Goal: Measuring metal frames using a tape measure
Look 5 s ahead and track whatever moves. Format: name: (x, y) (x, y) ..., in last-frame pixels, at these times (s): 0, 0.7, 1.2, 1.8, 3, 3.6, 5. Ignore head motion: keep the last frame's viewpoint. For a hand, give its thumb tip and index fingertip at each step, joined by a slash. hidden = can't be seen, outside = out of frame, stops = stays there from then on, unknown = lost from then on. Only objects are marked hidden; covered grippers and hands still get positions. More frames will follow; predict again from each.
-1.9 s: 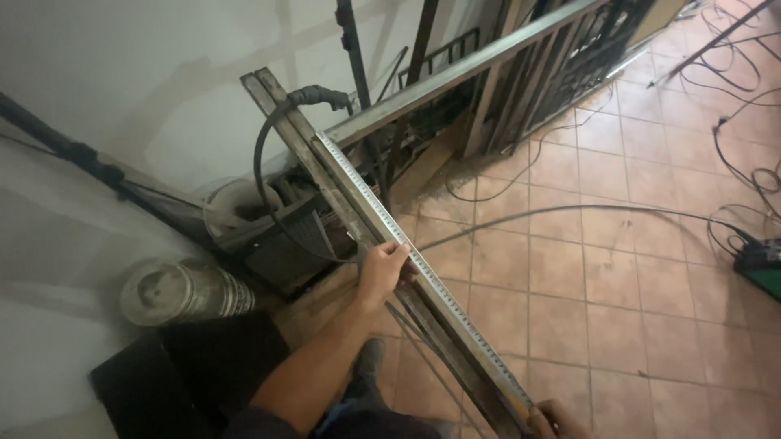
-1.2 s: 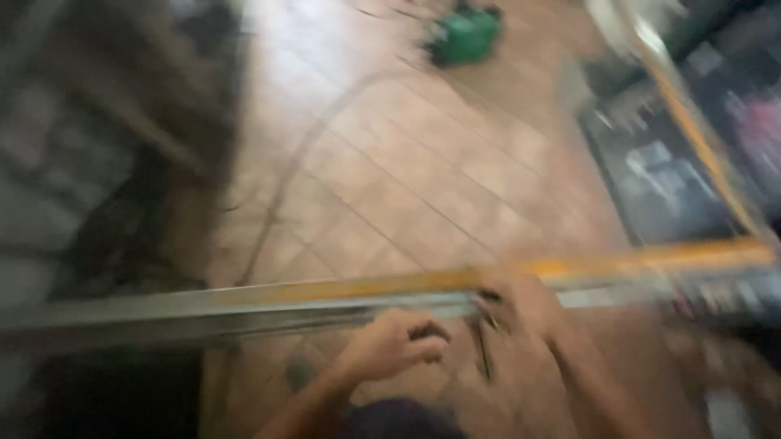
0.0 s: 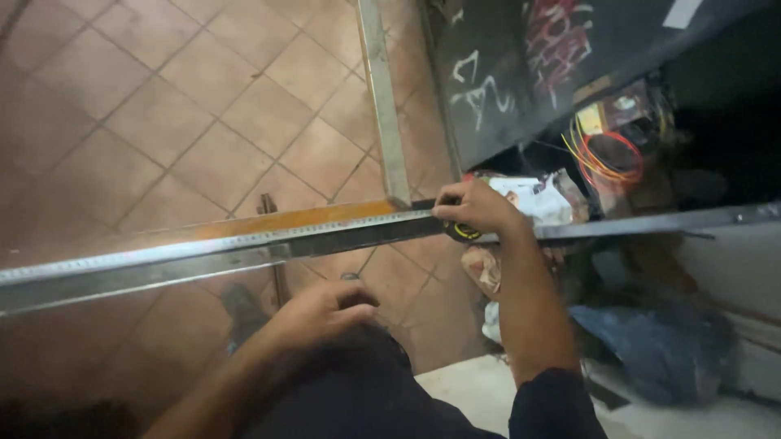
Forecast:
black and yellow tape measure: (463, 227) (456, 213) (471, 220) (356, 322) (274, 273) (320, 319) (119, 117)
left hand: (377, 307)/(381, 301) (398, 279)/(393, 279) (294, 241)/(315, 234) (80, 271)/(109, 257) (146, 123)/(173, 123) (131, 4)/(156, 26) outside
right hand: (434, 215)/(437, 211) (428, 204)/(429, 204) (435, 211)/(429, 201) (333, 294)/(337, 306) (258, 229)/(252, 244) (326, 279)/(322, 288) (88, 78)/(103, 88)

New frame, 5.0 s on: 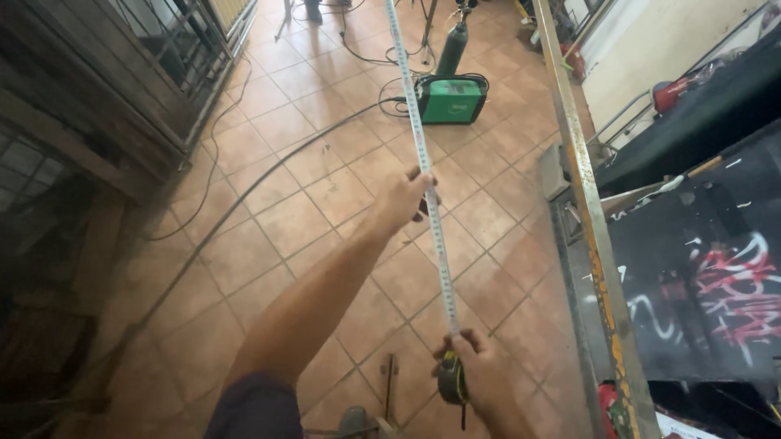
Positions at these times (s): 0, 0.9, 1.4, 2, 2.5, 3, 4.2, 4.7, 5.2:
black and yellow tape measure: (451, 376) (403, 172) (477, 373) outside outside outside outside outside outside
left hand: (431, 175)/(434, 180) (367, 162)/(366, 157) (418, 287)/(413, 295) outside outside outside outside stops
right hand: (433, 337)/(430, 338) (400, 146)/(397, 152) (469, 343)/(467, 351) outside outside outside outside stops

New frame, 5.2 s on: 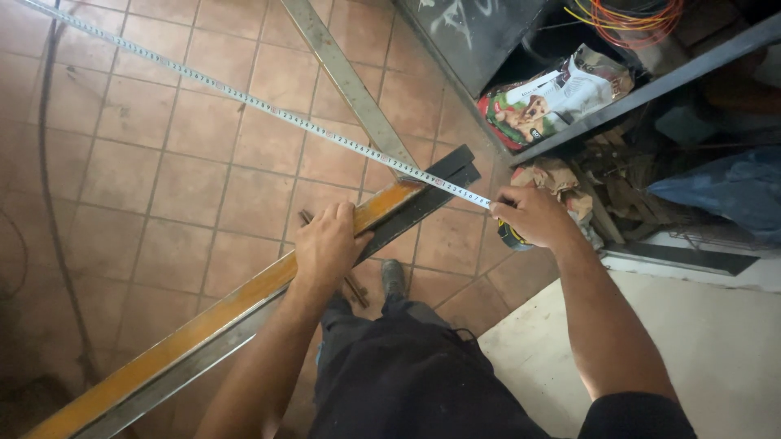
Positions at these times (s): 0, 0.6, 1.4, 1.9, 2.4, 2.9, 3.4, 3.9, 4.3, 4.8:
black and yellow tape measure: (512, 232) (509, 259) outside outside outside outside outside outside outside outside
left hand: (370, 240)/(352, 213) (378, 241)/(354, 198) (297, 436)/(304, 424) outside outside outside outside outside outside outside
right hand: (493, 214)/(495, 219) (476, 240)/(471, 230) outside outside outside outside outside outside outside outside

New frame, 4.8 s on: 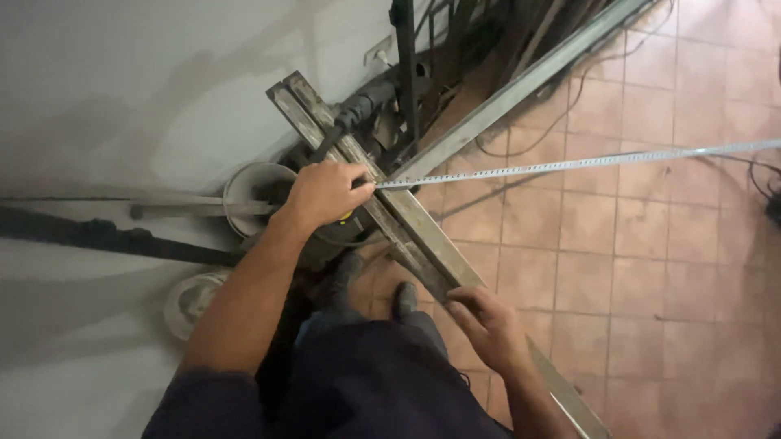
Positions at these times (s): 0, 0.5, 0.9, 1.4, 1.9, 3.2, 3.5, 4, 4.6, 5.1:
black and yellow tape measure: (345, 213) (344, 213) (344, 207) (343, 207) (344, 209) (410, 324) (458, 346) (503, 349) (492, 335) (498, 321)
rectangular metal frame with orange paint: (586, 421) (586, 421) (586, 421) (586, 421) (586, 421) (586, 421) (586, 421) outside outside outside
left hand: (367, 185)/(347, 193) (369, 184)/(351, 186) (370, 184)/(355, 180) (366, 183)/(356, 184) (371, 186)/(361, 184) (442, 307)/(436, 328) (473, 332)/(494, 324) (409, 172)/(409, 165) (383, 153)/(404, 158) (389, 146)/(403, 163)
right hand: (451, 306)/(449, 299) (428, 315)/(426, 309) (422, 323)/(422, 315) (407, 323)/(403, 316) (398, 319)/(398, 317) (463, 311)/(441, 289) (498, 322)/(458, 296) (544, 326)/(518, 329) (528, 315)/(507, 316) (535, 298)/(511, 299)

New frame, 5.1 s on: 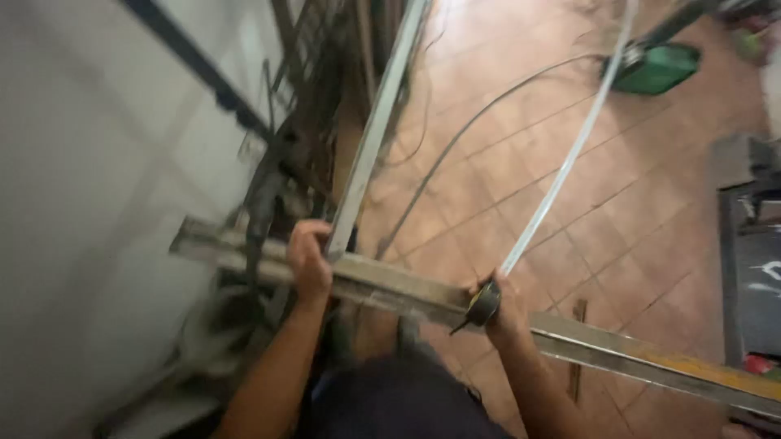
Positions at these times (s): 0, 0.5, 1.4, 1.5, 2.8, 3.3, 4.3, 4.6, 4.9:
black and yellow tape measure: (483, 304) (477, 299) (470, 293) (469, 294) (481, 297) (477, 302) (579, 334) (655, 390) outside
rectangular metal frame with orange paint: (671, 362) (656, 351) (654, 345) (652, 350) (640, 346) (661, 353) (706, 349) (693, 366) outside
left hand: (306, 230)/(327, 235) (304, 233)/(326, 238) (303, 229)/(325, 235) (302, 228)/(325, 234) (295, 230)/(316, 231) (291, 233)/(312, 235) (550, 290)/(551, 293) (614, 339)/(608, 341) (755, 401)/(767, 380)
right hand: (497, 267)/(481, 280) (484, 261)/(470, 278) (462, 261)/(453, 279) (466, 260)/(455, 280) (482, 258)/(474, 281) (481, 260)/(463, 275) (591, 291)/(572, 299) (674, 352)/(640, 355) outside/(774, 397)

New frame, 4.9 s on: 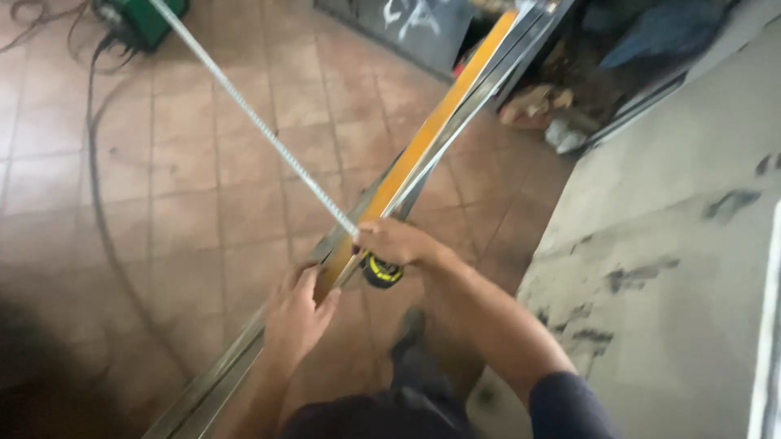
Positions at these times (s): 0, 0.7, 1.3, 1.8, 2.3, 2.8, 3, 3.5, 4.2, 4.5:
black and yellow tape measure: (382, 270) (442, 161) (446, 147) (438, 157) (436, 144) (441, 145) (434, 135) (365, 156) (230, 302) (165, 365)
rectangular metal frame with orange paint: (372, 213) (396, 208) (380, 243) (391, 217) (398, 203) (398, 216) (366, 253) (285, 333) stops
left hand: (336, 293)/(323, 269) (423, 169)/(410, 148) (423, 162)/(414, 151) (421, 170)/(405, 156) (417, 170)/(405, 159) (417, 169)/(411, 163) (419, 163)/(409, 151) (384, 227)/(366, 229) outside outside
right hand: (351, 235)/(354, 253) (419, 135)/(412, 141) (421, 130)/(422, 141) (413, 139)/(414, 152) (412, 128)/(412, 141) (415, 130)/(415, 142) (409, 119)/(407, 133) (337, 151)/(340, 157) (201, 291)/(197, 299) (133, 346)/(130, 359)

